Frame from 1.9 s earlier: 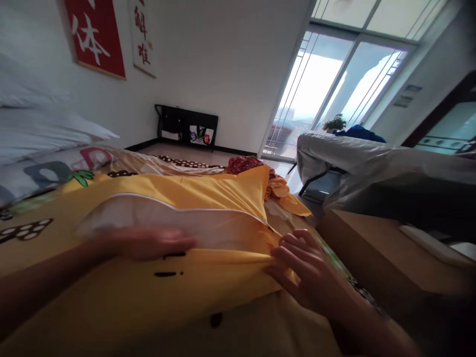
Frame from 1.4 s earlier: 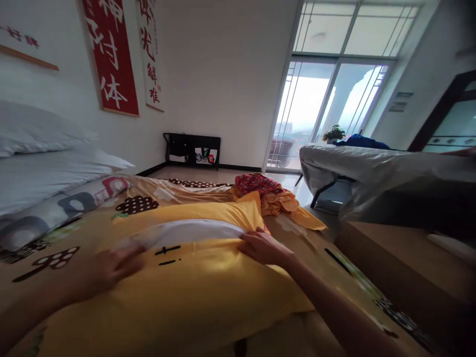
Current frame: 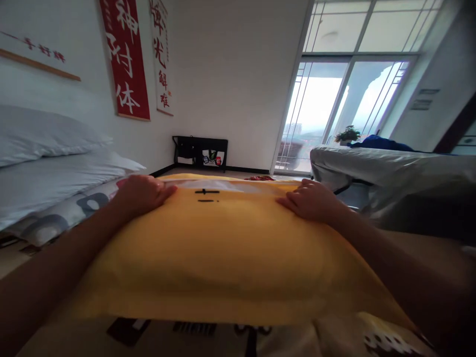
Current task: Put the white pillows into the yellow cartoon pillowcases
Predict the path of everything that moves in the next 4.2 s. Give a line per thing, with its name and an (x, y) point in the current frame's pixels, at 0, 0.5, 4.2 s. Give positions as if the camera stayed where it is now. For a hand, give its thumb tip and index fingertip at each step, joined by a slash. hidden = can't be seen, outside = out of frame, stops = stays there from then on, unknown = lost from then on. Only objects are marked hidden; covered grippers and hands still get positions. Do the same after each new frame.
yellow cartoon pillowcase: (219, 248) (227, 282) (179, 262)
white pillow: (219, 186) (227, 227) (183, 215)
left hand: (178, 192)/(158, 201) (203, 213)/(195, 220) (151, 235)/(152, 234)
right hand: (274, 203)/(291, 209) (269, 218)/(277, 223) (225, 238)/(220, 233)

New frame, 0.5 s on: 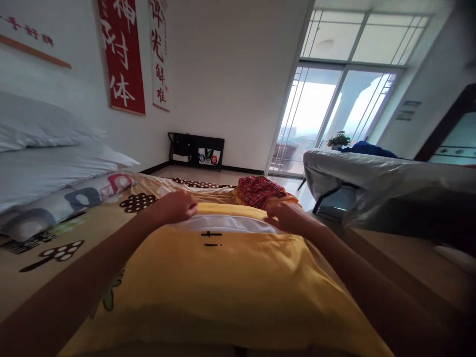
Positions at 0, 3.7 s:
yellow cartoon pillowcase: (219, 278) (172, 259)
white pillow: (222, 224) (177, 211)
left hand: (198, 210)/(190, 217) (144, 231)/(145, 230)
right hand: (262, 216)/(270, 221) (219, 235)/(214, 230)

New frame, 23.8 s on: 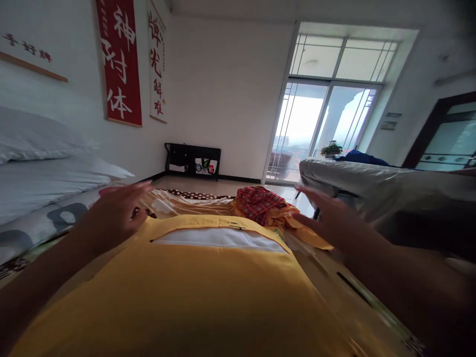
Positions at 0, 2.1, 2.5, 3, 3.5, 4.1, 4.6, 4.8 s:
yellow cartoon pillowcase: (205, 293) (217, 287) (217, 297) (216, 281) (219, 282) (218, 287) (220, 289) (215, 288)
white pillow: (216, 239) (220, 235) (219, 247) (222, 249) (223, 251) (224, 250) hidden hidden
right hand: (296, 210)/(295, 188) (299, 240)/(287, 223) (281, 263)/(273, 247) (237, 258)/(242, 264) (254, 263)/(260, 266) (257, 273)/(248, 264) unknown

